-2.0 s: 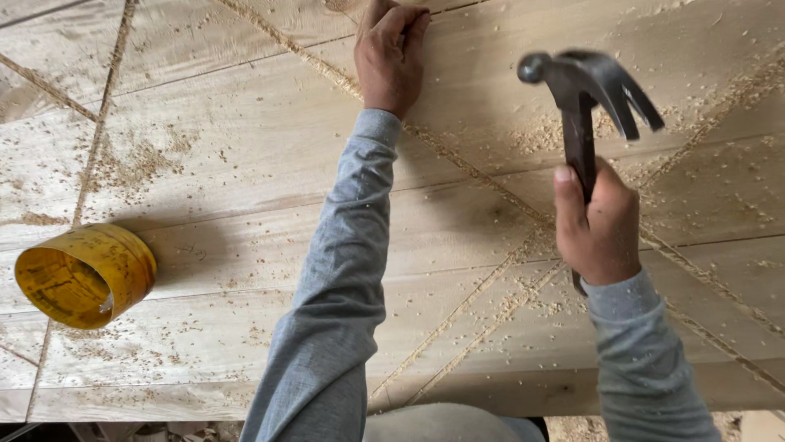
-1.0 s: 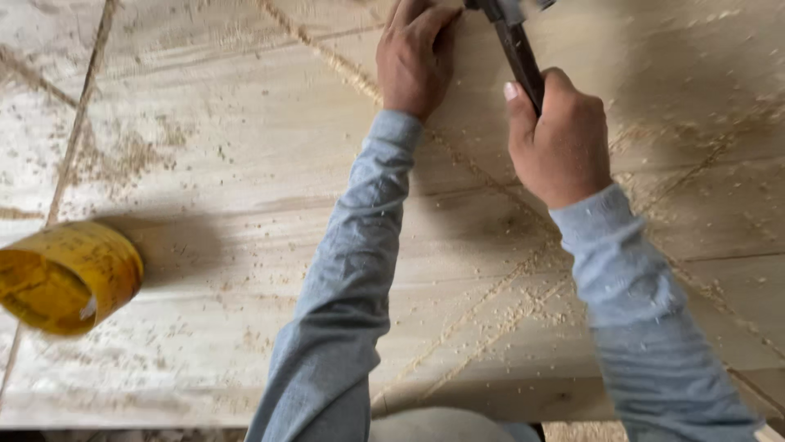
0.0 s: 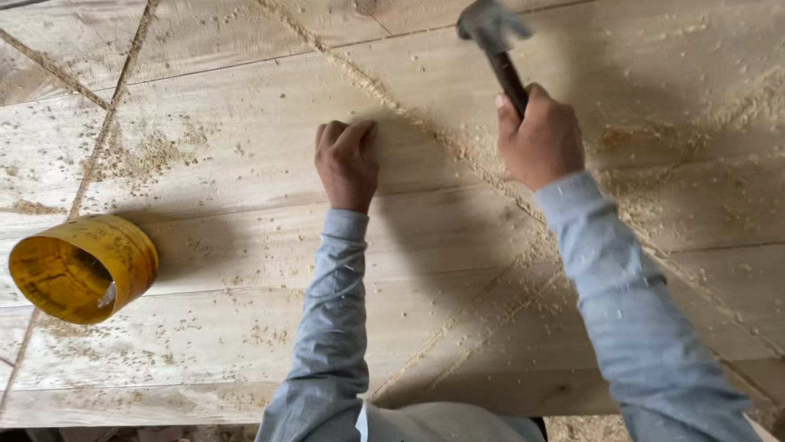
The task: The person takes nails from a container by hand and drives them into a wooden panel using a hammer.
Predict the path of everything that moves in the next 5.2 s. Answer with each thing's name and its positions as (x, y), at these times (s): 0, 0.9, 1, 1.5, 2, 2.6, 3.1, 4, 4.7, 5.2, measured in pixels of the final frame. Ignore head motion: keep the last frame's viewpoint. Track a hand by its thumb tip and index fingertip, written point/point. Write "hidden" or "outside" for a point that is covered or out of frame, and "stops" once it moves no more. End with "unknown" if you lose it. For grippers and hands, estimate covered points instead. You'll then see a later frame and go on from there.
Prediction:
claw hammer with dark handle: (504, 69) (701, 148) (708, 125) (657, 44) (695, 34) (642, 78) (692, 204) (707, 211) outside (776, 224)
yellow plastic nail container: (82, 269) (82, 269) (82, 269) (82, 269) (71, 274) (212, 239) (559, 200) (438, 194) stops
small bunch of nails: hidden hidden hidden hidden hidden hidden hidden hidden (753, 246) (734, 243)
left hand: (369, 129)/(365, 123) (596, 8)/(591, 4) (592, 10)/(586, 7) (589, 8)/(588, 2) (182, 209)/(78, 229) (258, 228)/(271, 220) (477, 240)/(482, 230) (456, 172)/(447, 173) (744, 244)/(744, 248) (726, 239)/(730, 243)
right hand: (505, 97)/(516, 109) (682, 177)/(673, 199) (690, 156)/(680, 181) (647, 74)/(647, 95) (646, 76)/(639, 93) (626, 111)/(631, 129) (667, 231)/(663, 250) (696, 240)/(694, 254) (761, 262)/(758, 262) (744, 253)/(737, 253)

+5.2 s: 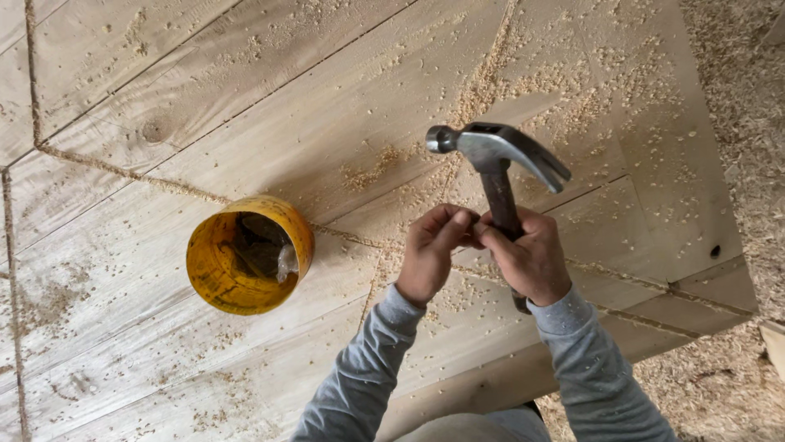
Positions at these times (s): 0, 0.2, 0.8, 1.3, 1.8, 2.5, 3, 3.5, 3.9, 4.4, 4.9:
claw hammer with dark handle: (498, 193) (492, 190) (490, 145) (487, 79) (439, 43) (456, 47) (460, 38) (537, 86) (541, 86) (538, 38) outside
small bunch of nails: (473, 220) (472, 215) (462, 177) hidden hidden (336, 92) (365, 78) hidden hidden hidden hidden
left hand: (463, 219)/(475, 220) (461, 213)/(472, 215) (458, 182)/(461, 177) (374, 21)/(371, 21) (370, 23)/(367, 44) (317, 85)/(313, 56) (353, 76)/(359, 72) (401, 39)/(400, 37) outside outside unknown
right hand: (481, 226)/(481, 227) (480, 220)/(481, 219) (469, 183)/(472, 188) (468, 114)/(471, 127) (433, 64)/(448, 73) (428, 72)/(445, 80) (460, 69)/(478, 79) (526, 113)/(539, 125) (530, 110)/(538, 125) (529, 74)/(532, 86) (543, 18)/(549, 34)

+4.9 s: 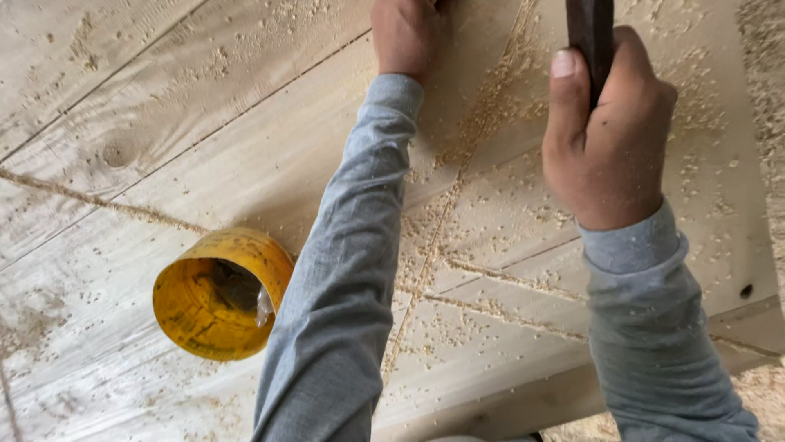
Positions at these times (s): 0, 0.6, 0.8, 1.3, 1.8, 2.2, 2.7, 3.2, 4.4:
claw hammer with dark handle: (590, 25) (526, 52) (540, 26) (496, 46) (483, 17) (443, 279) outside outside outside
right hand: (561, 62)/(567, 75) (514, 79)/(522, 85) (520, 76)/(524, 87) (494, 77)/(498, 85) (473, 71)/(490, 80) (439, 318)/(451, 312) outside outside outside

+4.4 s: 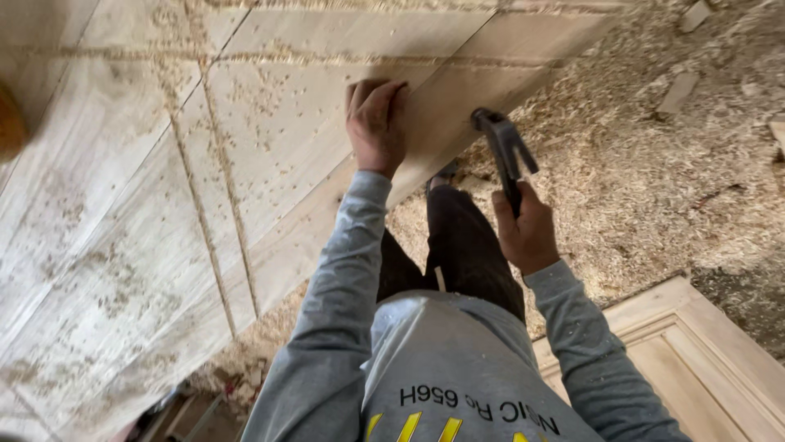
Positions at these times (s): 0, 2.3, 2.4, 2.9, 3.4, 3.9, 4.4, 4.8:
claw hammer with dark handle: (507, 169) (478, 75) (487, 103) (438, 198) (436, 188) (459, 198) (414, 236) (394, 219)
yellow plastic nail container: (7, 123) hidden outside (78, 172) (95, 207) stops
small bunch of nails: hidden hidden hidden hidden hidden hidden (387, 275) (377, 258)
right hand: (497, 193)/(503, 200) (487, 115)/(479, 137) (482, 134)/(477, 161) (430, 225)/(434, 233) (430, 212)/(430, 224) (461, 222)/(466, 224) (401, 288)/(410, 276) (379, 265)/(390, 263)

